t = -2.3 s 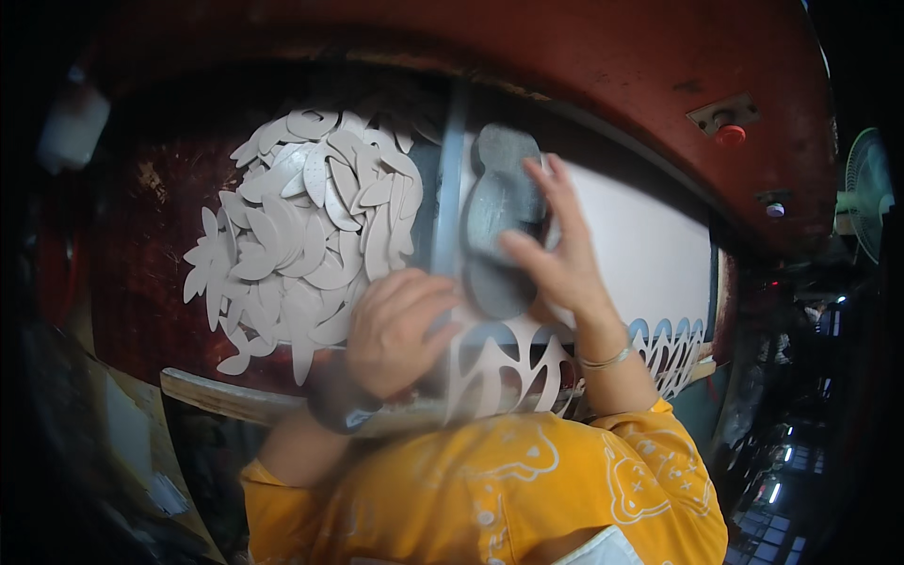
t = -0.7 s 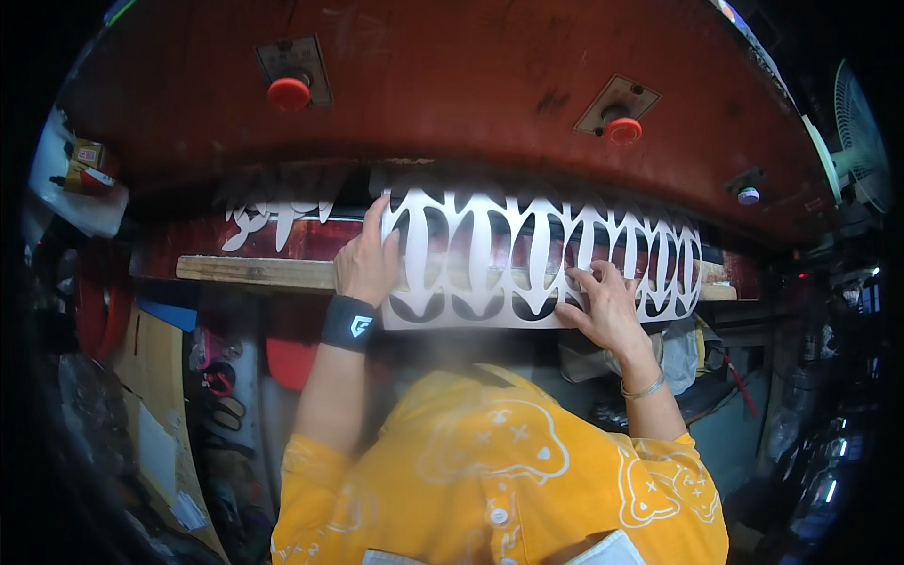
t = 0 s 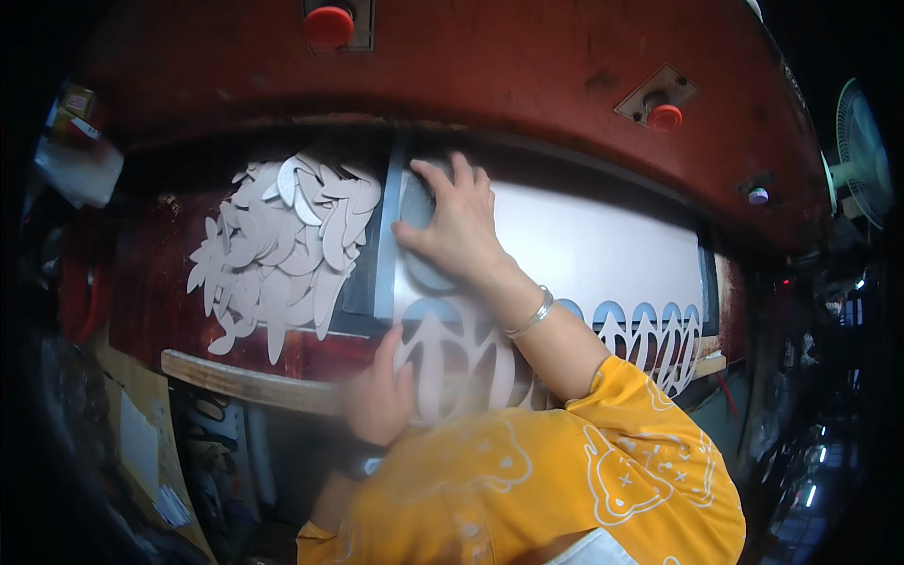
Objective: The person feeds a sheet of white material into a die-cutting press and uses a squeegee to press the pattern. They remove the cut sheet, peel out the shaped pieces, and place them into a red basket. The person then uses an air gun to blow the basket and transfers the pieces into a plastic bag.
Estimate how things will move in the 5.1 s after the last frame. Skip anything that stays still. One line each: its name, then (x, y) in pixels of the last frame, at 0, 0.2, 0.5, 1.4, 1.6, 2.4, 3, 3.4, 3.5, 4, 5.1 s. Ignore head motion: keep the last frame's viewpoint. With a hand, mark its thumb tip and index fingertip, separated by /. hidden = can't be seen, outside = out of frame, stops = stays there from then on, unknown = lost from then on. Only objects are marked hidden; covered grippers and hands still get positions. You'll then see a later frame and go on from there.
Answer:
grey sole-shaped cutting die: (428, 226) (482, 211) (504, 210) (478, 232) (478, 232) (467, 228) (458, 224) (541, 218) (538, 218) (561, 225) hidden
white sheet with cut-outs: (551, 268) (559, 264) (559, 258) (541, 309) (536, 329) (529, 349) (547, 276) (517, 275) (519, 275) (549, 292) (559, 347)
dark red sliding press table with wooden rail: (424, 346) (411, 347) (411, 347) (417, 348) (424, 350) (433, 354) (402, 353) (415, 353) (415, 353) (445, 345) (484, 346)
left hand: (400, 371)/(392, 327) (397, 374)/(391, 328) (395, 373)/(386, 327) (380, 352)/(375, 315) (374, 347)/(375, 317) (368, 339)/(368, 309) (369, 358)/(368, 329) (380, 363)/(380, 333) (382, 364)/(383, 333) (397, 355)/(398, 325) (374, 330)/(374, 305)
right hand: (401, 231)/(421, 168) (455, 226)/(466, 161) (475, 227)/(487, 168) (765, 237)/(775, 250) (772, 250)/(777, 257) (538, 395)/(548, 367) (435, 231)/(464, 172) (522, 229)/(532, 177) (521, 231)/(533, 181) (695, 210)/(717, 199) (572, 392)/(593, 347)

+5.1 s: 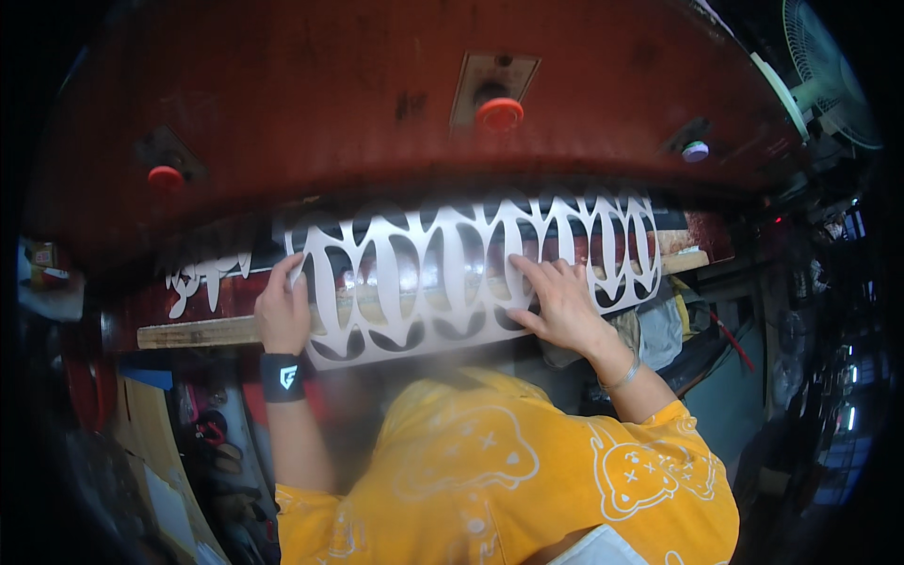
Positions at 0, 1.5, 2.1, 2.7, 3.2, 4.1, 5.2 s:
grey sole-shaped cutting die: hidden (486, 133) (499, 158) (499, 158) (499, 158) (540, 132) hidden
white sheet with cut-outs: (477, 261) (448, 200) (480, 231) (485, 253) (474, 249) (467, 213) (495, 252)
dark red sliding press table with wooden rail: (403, 280) (371, 285) (417, 282) (423, 275) (418, 283) (395, 294) (442, 270)
left hand: (299, 279)/(296, 257) (305, 302)/(303, 283) (312, 286)/(305, 280) (311, 273)/(301, 279) (303, 277)/(294, 283) (314, 300)/(306, 306) (309, 277)/(301, 283)
right hand: (516, 315)/(522, 259) (478, 154)/(478, 114) (690, 59)/(722, 73) (549, 290)/(555, 273) (545, 293)/(554, 278) (530, 146)/(532, 113) (670, 167)/(683, 154)

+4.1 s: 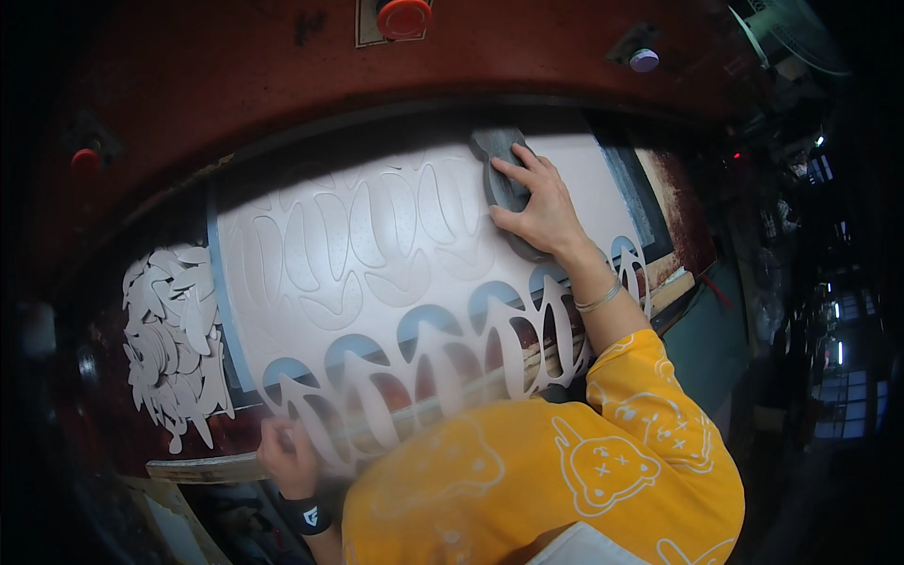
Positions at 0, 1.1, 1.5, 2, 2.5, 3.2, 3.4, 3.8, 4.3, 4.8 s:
grey sole-shaped cutting die: (510, 191) hidden hidden (523, 222) (529, 175) (539, 176) (565, 167) (566, 171) hidden hidden
white sheet with cut-outs: (431, 290) (467, 326) (481, 344) (449, 314) (439, 274) (445, 273) (445, 275) (448, 276) (462, 313) (481, 335)
dark red sliding press table with wooden rail: (374, 395) (415, 360) (423, 364) (409, 367) (405, 377) (405, 377) (405, 377) (405, 376) (421, 360) (421, 349)
left hand: (298, 424)/(291, 428) (284, 399)/(278, 406) (280, 395)/(273, 402) (283, 401)/(274, 409) (290, 419)/(284, 426) (290, 414)/(285, 423) (292, 416)/(287, 423) (293, 415)/(287, 424) (281, 399)/(277, 407) (274, 393)/(269, 401)
right hand: (499, 211)/(498, 163) (664, 238)/(680, 218) (554, 357)/(555, 327) (565, 319)/(558, 291) (544, 218)/(536, 182) (554, 224)/(553, 182) (563, 208)/(568, 171) (571, 200)/(580, 164) (714, 141)/(739, 138) (573, 342)/(574, 324)

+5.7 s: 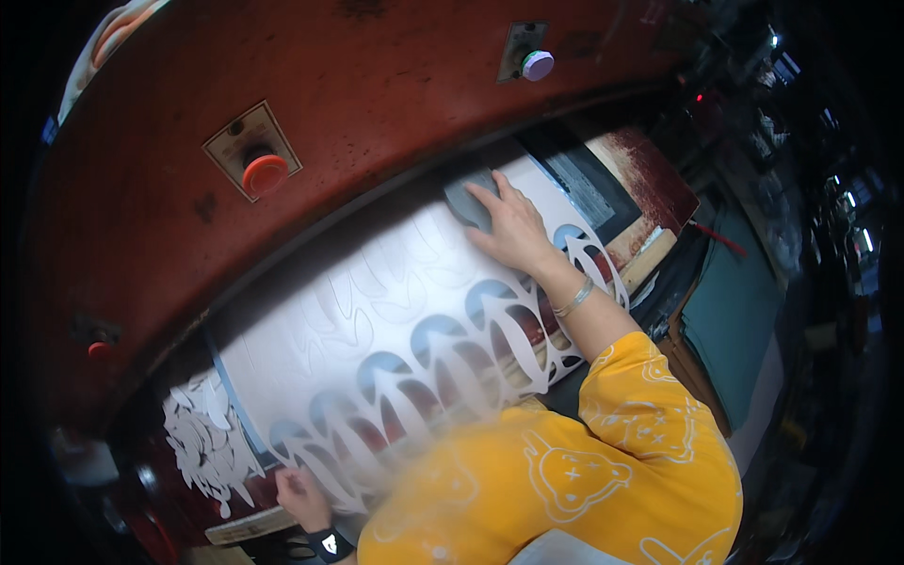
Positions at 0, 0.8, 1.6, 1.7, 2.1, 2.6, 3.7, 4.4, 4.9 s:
grey sole-shaped cutting die: (470, 196) (515, 157) hidden hidden hidden hidden (642, 293) (646, 300) (646, 300)
white sheet with cut-outs: (410, 322) (418, 304) (434, 349) (446, 341) (455, 356) (458, 360) (457, 362) (533, 435) (505, 446)
dark red sliding press table with wooden rail: (388, 417) (398, 410) (397, 375) (407, 362) (419, 359) (431, 376) (417, 508) stops
left hand: (302, 467)/(299, 475) (306, 469)/(304, 477) (297, 456)/(296, 464) (294, 455)/(291, 460) (277, 449)/(274, 456) (292, 460)/(288, 465) (342, 534)/(313, 528) outside/(341, 562) outside
right hand: (475, 234)/(478, 187) (525, 195)/(518, 163) (609, 130)/(649, 102) (631, 171)/(650, 147) (589, 279)/(587, 263) (593, 293)/(595, 274) (633, 324)/(640, 301) (668, 399)/(661, 389) (641, 314)/(646, 283)

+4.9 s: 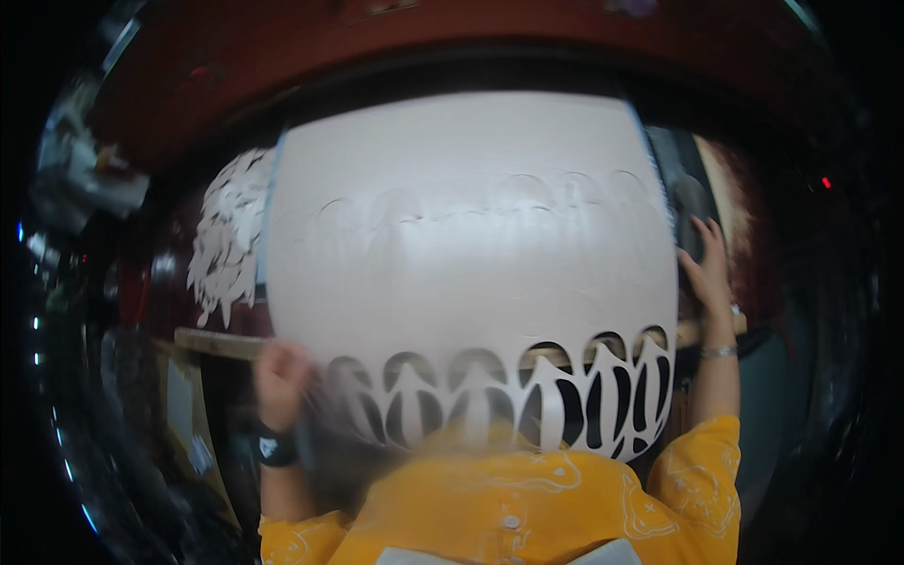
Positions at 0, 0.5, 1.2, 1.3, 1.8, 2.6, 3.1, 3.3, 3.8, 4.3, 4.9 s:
grey sole-shaped cutting die: (689, 219) (662, 190) (351, 163) (344, 164) (303, 160) (298, 181) hidden hidden hidden hidden (294, 158)
white sheet with cut-outs: (473, 268) (441, 240) (356, 230) (341, 223) (315, 207) (365, 245) (412, 299) (390, 311) (400, 319) (370, 283) (345, 221)
dark red sliding press table with wooden rail: (431, 311) (431, 311) (431, 311) (431, 311) (431, 311) (362, 336) (372, 315) (360, 304) (353, 291) (324, 298) (284, 298)
left hand: (308, 362)/(308, 354) (436, 420)/(437, 405) (281, 232)/(287, 222) (280, 233)/(284, 224) (282, 246)/(282, 230) (274, 308)/(270, 289) (296, 321)/(290, 302) (299, 313)/(304, 308) (308, 295)/(312, 303) (307, 305)/(311, 317) (304, 317)/(306, 326)
right hand: (682, 252)/(696, 219) (660, 206)/(668, 170) (351, 195)/(346, 148) (341, 192)/(342, 146) (298, 171)/(308, 128) (509, 91)/(542, 58) (755, 112)/(759, 122) (608, 223)/(618, 210) (459, 361)/(447, 330) (384, 205)/(377, 174) (307, 171)/(308, 132)

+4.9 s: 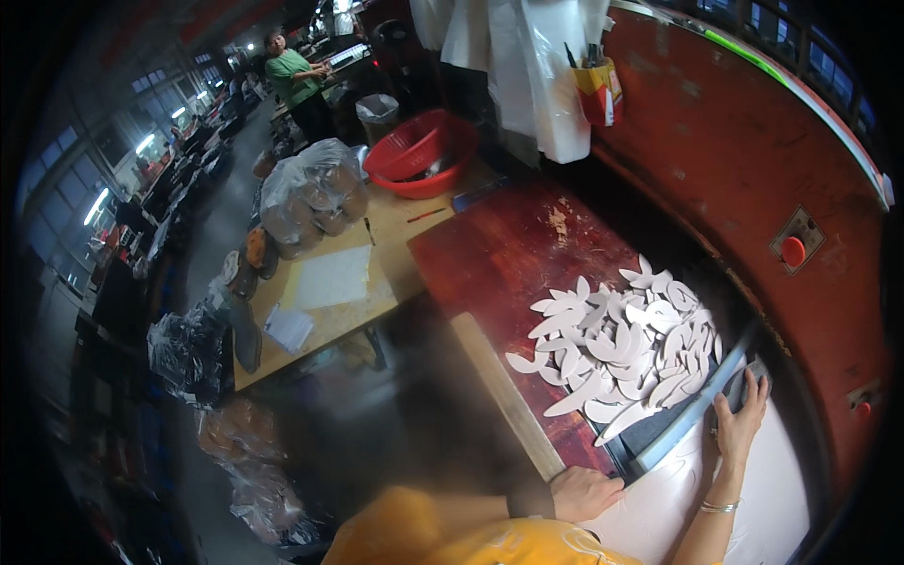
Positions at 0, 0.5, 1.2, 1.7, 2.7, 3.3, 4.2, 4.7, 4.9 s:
grey sole-shaped cutting die: (737, 393) (740, 388) (758, 392) (765, 413) (756, 422) hidden hidden (726, 431) (730, 438)
white sheet with cut-outs: (713, 501) (718, 488) (721, 479) (739, 486) (712, 514) (665, 547) (672, 532) (657, 544) (656, 550)
dark red sliding press table with wooden rail: (607, 445) (607, 445) (607, 445) (607, 445) (630, 490) (626, 461) (612, 475) (577, 524) (574, 541)
left hand: (618, 495)/(607, 494) (627, 488)/(614, 486) (607, 480)/(601, 478) (613, 485)/(608, 481) (616, 472)/(607, 470) (635, 465)/(624, 462) (600, 458)/(590, 453) (547, 505)/(541, 502) (533, 519)/(529, 513)
right hand: (724, 400)/(751, 371) (736, 382)/(759, 360) (754, 397)/(767, 364) (753, 409)/(776, 378) unknown

